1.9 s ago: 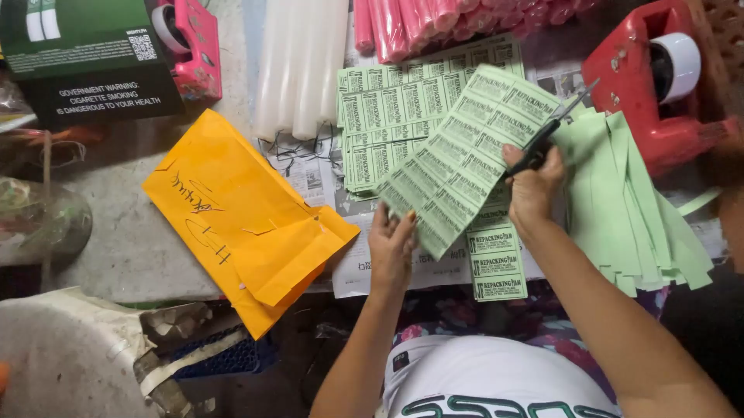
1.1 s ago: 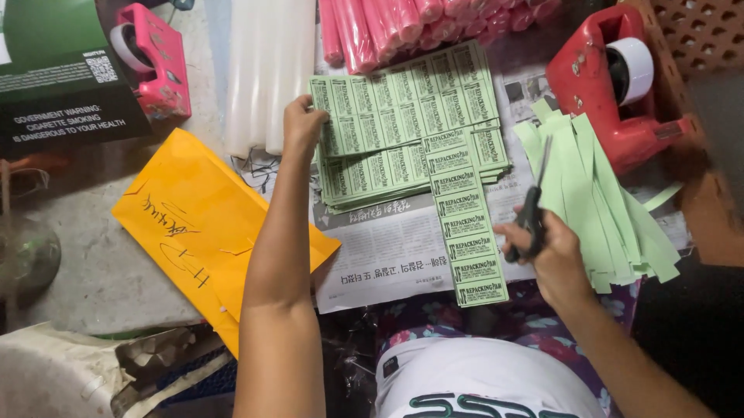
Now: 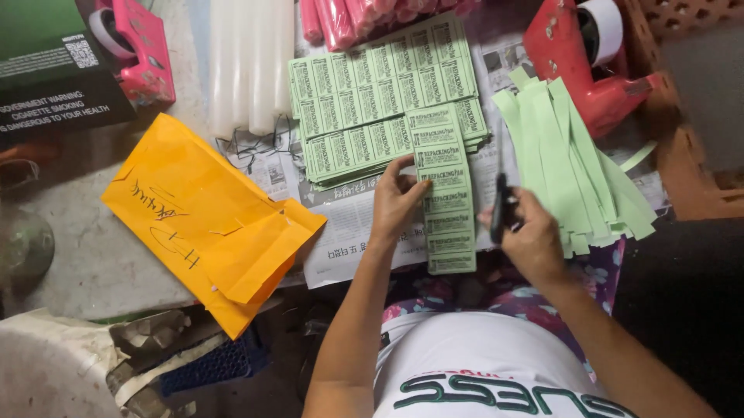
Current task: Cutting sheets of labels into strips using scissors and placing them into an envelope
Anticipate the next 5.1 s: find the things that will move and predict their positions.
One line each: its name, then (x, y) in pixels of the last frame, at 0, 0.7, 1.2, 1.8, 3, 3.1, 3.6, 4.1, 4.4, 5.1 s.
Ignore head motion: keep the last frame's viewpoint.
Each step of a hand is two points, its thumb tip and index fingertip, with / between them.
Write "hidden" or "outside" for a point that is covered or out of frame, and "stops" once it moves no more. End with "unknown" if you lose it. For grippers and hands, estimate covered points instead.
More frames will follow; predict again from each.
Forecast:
black-handled scissors: (501, 188) (534, 102) (543, 138) (566, 211) (503, 227) (504, 228) (487, 232) stops
yellow envelope: (207, 221) (207, 221) (207, 221) (207, 221) (190, 217) stops
narrow green label strip: (443, 189) (441, 186) (390, 89) (397, 60) (382, 71) stops
left hand: (434, 183)/(419, 158) (420, 240)/(415, 212) (351, 104)/(361, 81) (340, 77)/(343, 49) (256, 222)/(263, 198) (253, 222)/(263, 201) (278, 230)/(266, 231) (275, 230)/(269, 227) (275, 230)/(268, 227) (259, 219)/(260, 226)
right hand: (477, 221)/(497, 194) (481, 130)/(511, 129) (496, 173)/(519, 154) (527, 253)/(542, 225) (493, 278)/(497, 242) (494, 278)/(498, 242) (478, 282)/(479, 241) stops

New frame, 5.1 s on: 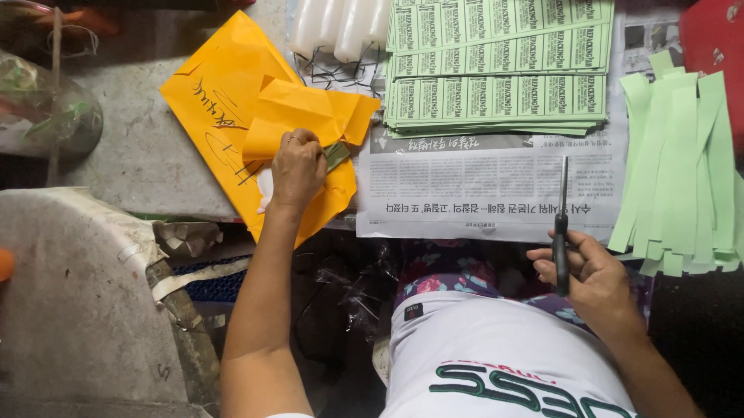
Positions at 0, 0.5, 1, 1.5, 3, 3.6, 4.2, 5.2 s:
black-handled scissors: (561, 223) (552, 221) (567, 187) (592, 174) (664, 173) (706, 115) (690, 277) (650, 234)
full green label sheet: (335, 156) (324, 201) (449, 208) (474, 202) (519, 156) (491, 149) (497, 118) (501, 156)
left hand: (318, 151)/(316, 159) (334, 168)/(333, 176) (519, 156)/(514, 163) (454, 207)/(446, 208) (392, 201)/(392, 192) (386, 197)/(391, 193) (410, 173)/(388, 170) (425, 182)/(417, 184)
right hand: (539, 270)/(548, 232) (533, 270)/(540, 233) (544, 230)/(576, 193) (576, 215)/(599, 179) (624, 175)/(658, 165) (654, 173)/(677, 133) (710, 322)/(671, 286) (652, 271)/(641, 245)

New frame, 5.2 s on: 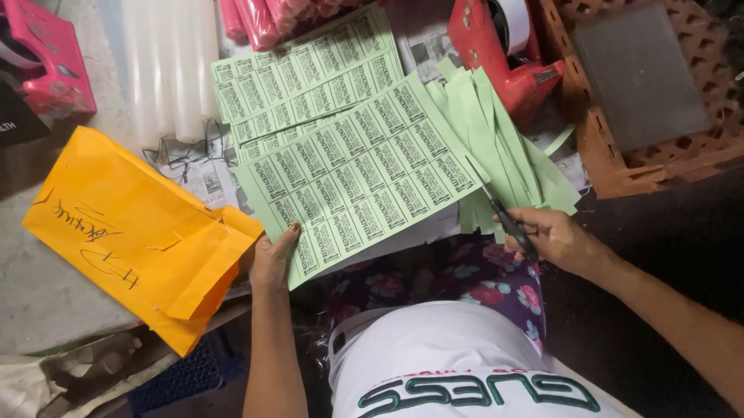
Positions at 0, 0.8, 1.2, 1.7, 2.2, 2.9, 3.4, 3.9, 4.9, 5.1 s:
black-handled scissors: (498, 207) (499, 211) (501, 206) (499, 205) (508, 206) (516, 195) (509, 188) (515, 177) (507, 148) (506, 135)
full green label sheet: (358, 180) (355, 170) (351, 166) (349, 163) (358, 164) (374, 176) (372, 181) (386, 189) stops
left hand: (299, 227)/(295, 230) (296, 234)/(290, 235) (294, 221)/(285, 229) (289, 220)/(269, 226) (298, 224)/(297, 224) (308, 225)/(307, 226) (303, 227)/(303, 221) (317, 232)/(317, 228) (313, 229)/(313, 225) (312, 235)/(309, 226)
right hand: (507, 239)/(497, 217) (515, 240)/(500, 224) (543, 230)/(498, 222) (516, 243)/(497, 226) (513, 235)/(504, 222) (508, 224)/(503, 227) (516, 221)/(505, 218) (512, 206)/(507, 209) (505, 182)/(504, 184) (512, 166)/(512, 178)

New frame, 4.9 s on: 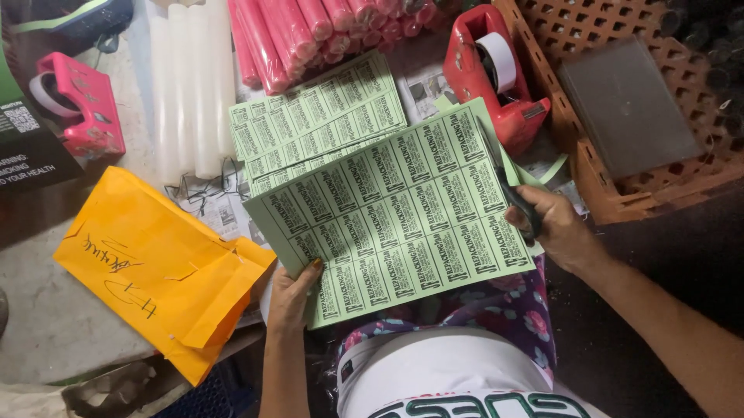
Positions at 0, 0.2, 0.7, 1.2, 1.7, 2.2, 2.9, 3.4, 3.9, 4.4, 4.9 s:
black-handled scissors: (502, 178) (501, 165) (495, 165) (494, 151) (370, 143) (420, 102) (410, 189) (455, 210) (485, 251) (482, 229) (485, 228)
full green label sheet: (392, 216) (392, 220) (391, 219) (385, 222) (378, 253) (323, 149) (343, 226) (332, 236) (313, 218) (336, 197) (336, 198)
left hand: (320, 258)/(320, 254) (319, 264)/(316, 255) (324, 255)/(324, 257) (321, 262)/(321, 263) (293, 260)/(296, 260) (245, 232)/(248, 211) (343, 284)/(346, 282) (307, 298)/(302, 299) (276, 289)/(245, 305) (287, 265)/(262, 269) (289, 262)/(287, 265)
right hand: (502, 209)/(502, 211) (508, 195)/(509, 206) (493, 194)/(496, 199) (490, 180)/(496, 177) (391, 202)/(376, 151) (397, 133)/(406, 133) (381, 208)/(401, 197) (453, 248)/(458, 224) (508, 287)/(489, 265) (502, 266)/(481, 242) (508, 260)/(483, 242)

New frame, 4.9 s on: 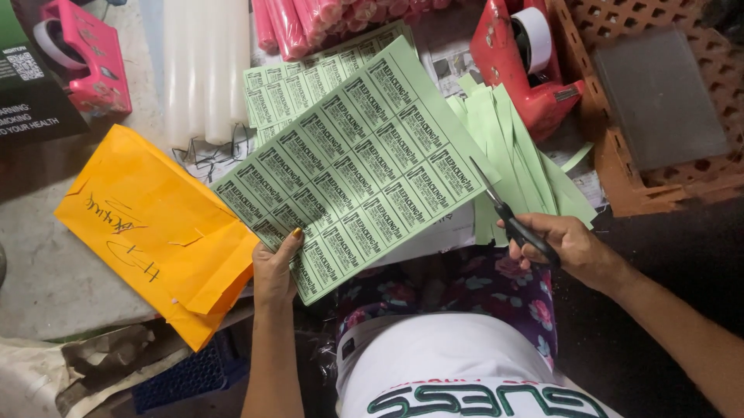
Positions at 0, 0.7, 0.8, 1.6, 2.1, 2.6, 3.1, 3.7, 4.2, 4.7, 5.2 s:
black-handled scissors: (503, 210) (503, 212) (503, 211) (504, 209) (508, 202) (508, 199) (512, 191) (510, 189) (511, 169) (509, 148) (507, 132)
full green label sheet: (351, 171) (354, 172) (353, 172) (362, 177) (375, 189) (381, 190) (391, 203) (395, 208) (399, 206) (403, 203) (408, 201)
left hand: (299, 233)/(297, 236) (301, 235)/(277, 237) (301, 234)/(288, 239) (316, 234)/(305, 230) (320, 240)/(310, 234) (323, 238)/(316, 230) (330, 246)/(326, 237) (330, 245)/(327, 239) (337, 241)/(334, 231) (338, 238)/(335, 228) (343, 230)/(341, 222)
right hand: (527, 243)/(500, 224) (522, 251)/(500, 224) (518, 253)/(500, 226) (513, 246)/(502, 224) (515, 240)/(504, 226) (511, 242)/(498, 224) (523, 222)/(508, 211) (512, 223)/(501, 209) (508, 205)/(503, 197) (512, 178)/(504, 178) (498, 152)/(496, 159)

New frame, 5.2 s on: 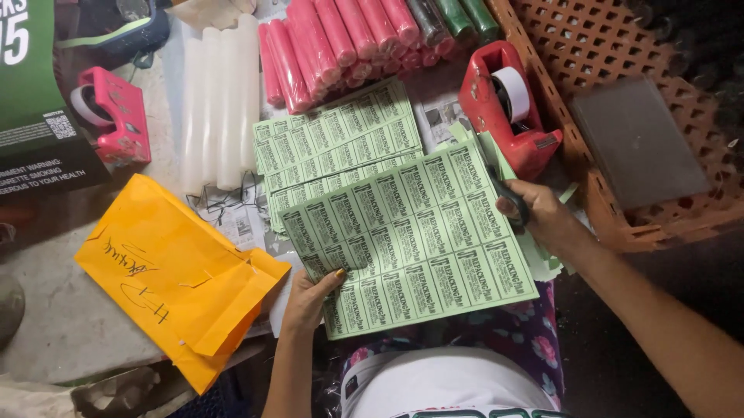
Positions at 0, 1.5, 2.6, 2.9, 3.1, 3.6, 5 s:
black-handled scissors: (494, 176) (545, 235) (467, 250) (475, 262) (498, 269) (491, 270) (450, 269)
full green label sheet: (407, 240) (351, 155) stops
left hand: (344, 270)/(343, 262) (302, 170)/(272, 168) (334, 272)/(330, 257) (311, 154)/(310, 133) (310, 130)/(314, 120) (317, 124)/(314, 121) (274, 318)/(271, 311)
right hand: (487, 195)/(486, 201) (531, 271)/(531, 252) (459, 291)/(463, 264) (466, 300)/(468, 274) (485, 310)/(489, 282) (481, 311)/(483, 287) (448, 310)/(448, 280)

